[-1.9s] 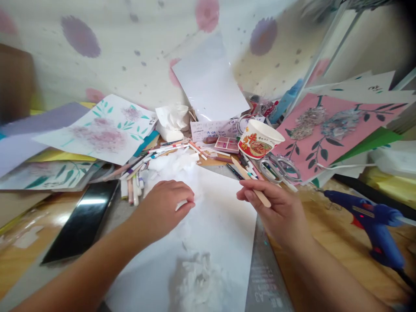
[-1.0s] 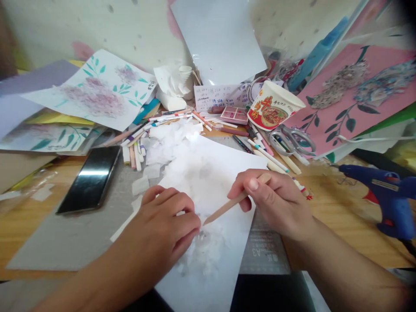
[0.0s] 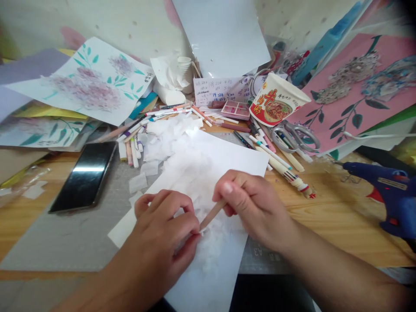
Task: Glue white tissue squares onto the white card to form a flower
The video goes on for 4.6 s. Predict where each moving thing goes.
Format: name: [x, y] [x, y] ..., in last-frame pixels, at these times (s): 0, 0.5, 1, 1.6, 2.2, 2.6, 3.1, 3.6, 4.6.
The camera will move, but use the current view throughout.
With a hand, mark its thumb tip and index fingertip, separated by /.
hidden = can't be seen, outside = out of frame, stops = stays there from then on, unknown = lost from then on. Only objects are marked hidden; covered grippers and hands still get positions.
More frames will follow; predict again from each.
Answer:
pointed flat wooden stick: [220, 205] [223, 203] [255, 171] [263, 163] [258, 180] [240, 201] [229, 211] [220, 228] [231, 213]
white tissue square: hidden hidden hidden hidden [199, 227] [204, 232] [203, 235] stops
left hand: [190, 227]/[195, 237] [185, 223]/[191, 232] [174, 208]/[187, 212] [183, 152]/[186, 159] [190, 211]/[196, 225] [190, 219]/[194, 236] [193, 225]/[199, 234] [191, 234]/[201, 234] [190, 235]/[199, 245]
right hand: [218, 182]/[220, 207] [226, 176]/[224, 203] [276, 140]/[258, 162] [289, 134]/[270, 154] [274, 150]/[262, 175] [239, 176]/[244, 207] [225, 191]/[234, 218] [216, 223]/[226, 246] [230, 195]/[250, 223]

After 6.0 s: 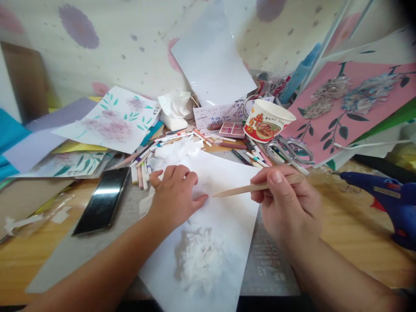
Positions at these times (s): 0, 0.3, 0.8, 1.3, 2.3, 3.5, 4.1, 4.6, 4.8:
pointed flat wooden stick: [254, 188] [255, 186] [239, 206] [236, 214] [226, 225] [223, 236] [259, 265] [253, 272] [244, 277]
white tissue square: hidden [182, 192] [198, 247] [207, 246] [203, 253] hidden hidden hidden hidden
left hand: [197, 191]/[193, 187] [186, 185]/[187, 191] [196, 234]/[195, 251] [202, 236]/[202, 248] [189, 246]/[196, 257] [167, 238]/[178, 239] [183, 290]/[195, 259] [189, 305]/[196, 264] [190, 305]/[199, 269]
right hand: [271, 172]/[255, 183] [273, 171]/[257, 185] [248, 185]/[242, 206] [232, 191]/[236, 216] [221, 206]/[234, 231] [227, 217]/[226, 232] [279, 256]/[261, 265] [281, 273]/[261, 270] [256, 272]/[238, 277]

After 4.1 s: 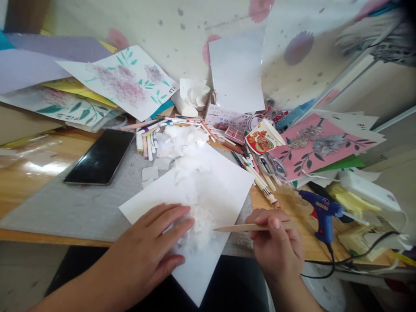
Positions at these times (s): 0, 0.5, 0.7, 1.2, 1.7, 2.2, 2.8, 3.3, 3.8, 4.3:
pointed flat wooden stick: [252, 227] [250, 229] [251, 226] [214, 219] [247, 213] [257, 234] [259, 242] [257, 242] [255, 246] [261, 241]
left hand: [177, 247]/[195, 224] [184, 256]/[196, 227] [186, 255]/[198, 231] [178, 254]/[195, 236] [175, 250]/[187, 234] [180, 262]/[198, 230] [198, 258]/[206, 249] [199, 236]/[205, 242] [193, 239]/[209, 245] [181, 250]/[201, 254]
right hand: [267, 222]/[254, 227] [267, 231]/[256, 228] [258, 224]/[248, 225] [218, 214]/[217, 228] [262, 205]/[252, 212] [273, 232]/[263, 232] [262, 244]/[257, 244] [261, 245]/[253, 249] [260, 252]/[251, 253] [266, 242]/[262, 243]

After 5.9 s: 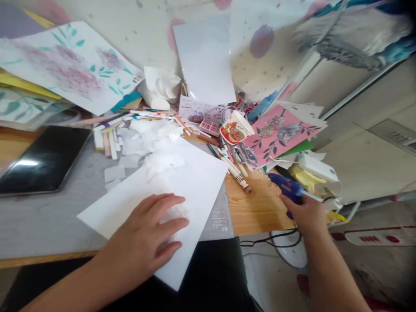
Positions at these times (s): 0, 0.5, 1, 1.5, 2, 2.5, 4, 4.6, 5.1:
pointed flat wooden stick: hidden [235, 265] [231, 261] [231, 256] [226, 269] [233, 262] [234, 266] [236, 257] hidden
blue hot glue gun: [291, 188] [218, 269] [218, 264] [220, 257] [214, 271] [221, 264] [222, 270] [225, 261] [222, 252]
left hand: [173, 231]/[186, 225] [167, 227]/[183, 220] [168, 228]/[182, 219] [169, 228]/[182, 218] [166, 231]/[182, 219] [164, 231]/[182, 219] [167, 237]/[184, 217] [167, 236]/[184, 216] [166, 237]/[184, 205]
right hand: [279, 194]/[284, 203] [216, 263]/[219, 271] [215, 264]/[226, 272] [218, 255]/[229, 266] [212, 264]/[226, 276] [218, 255]/[233, 270] [224, 275]/[230, 279] [229, 266]/[236, 271] [236, 274]/[238, 273]

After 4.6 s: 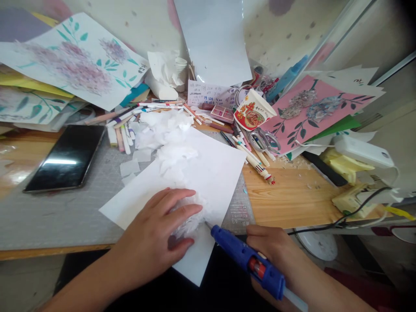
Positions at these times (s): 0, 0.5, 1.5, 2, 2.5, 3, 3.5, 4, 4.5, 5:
pointed flat wooden stick: [261, 256] hidden hidden hidden [282, 208] [250, 185] [252, 187] stops
blue hot glue gun: [250, 261] [247, 251] [315, 190] [314, 175] [320, 174] stops
left hand: [185, 230]/[201, 211] [184, 231]/[200, 199] [179, 225]/[188, 196] [177, 220]/[189, 196] [127, 161]/[131, 152] [167, 154]/[169, 158] [164, 162]/[164, 161] [156, 154]/[156, 159] [165, 158]/[167, 165] [166, 160]/[165, 166]
right hand: [254, 265]/[264, 272] [263, 275]/[267, 276] [297, 198]/[295, 197] [306, 181]/[309, 182] [308, 187]/[275, 190] [268, 180]/[250, 178] [266, 183]/[251, 179] [263, 183]/[246, 180] stops

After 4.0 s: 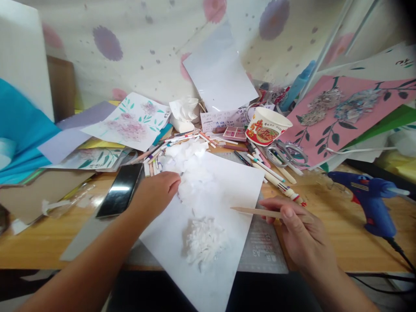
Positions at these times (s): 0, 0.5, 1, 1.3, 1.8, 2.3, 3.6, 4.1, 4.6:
pointed flat wooden stick: [268, 213] [266, 213] [267, 214] [266, 213] [293, 240] [248, 299] [253, 294] stops
white tissue square: hidden hidden hidden [173, 183] [206, 303] [217, 264] [219, 264] [219, 264] hidden
left hand: [177, 181]/[178, 185] [184, 184]/[187, 189] [185, 186]/[185, 191] [180, 183]/[179, 187] [193, 273]/[191, 285] [202, 254]/[210, 264] [193, 260]/[207, 269] [184, 203]/[189, 203] [185, 203]/[184, 209]
right hand: [280, 207]/[261, 204] [281, 208]/[262, 204] [279, 208]/[262, 204] [280, 207]/[260, 205] [318, 257]/[291, 238] outside outside unknown

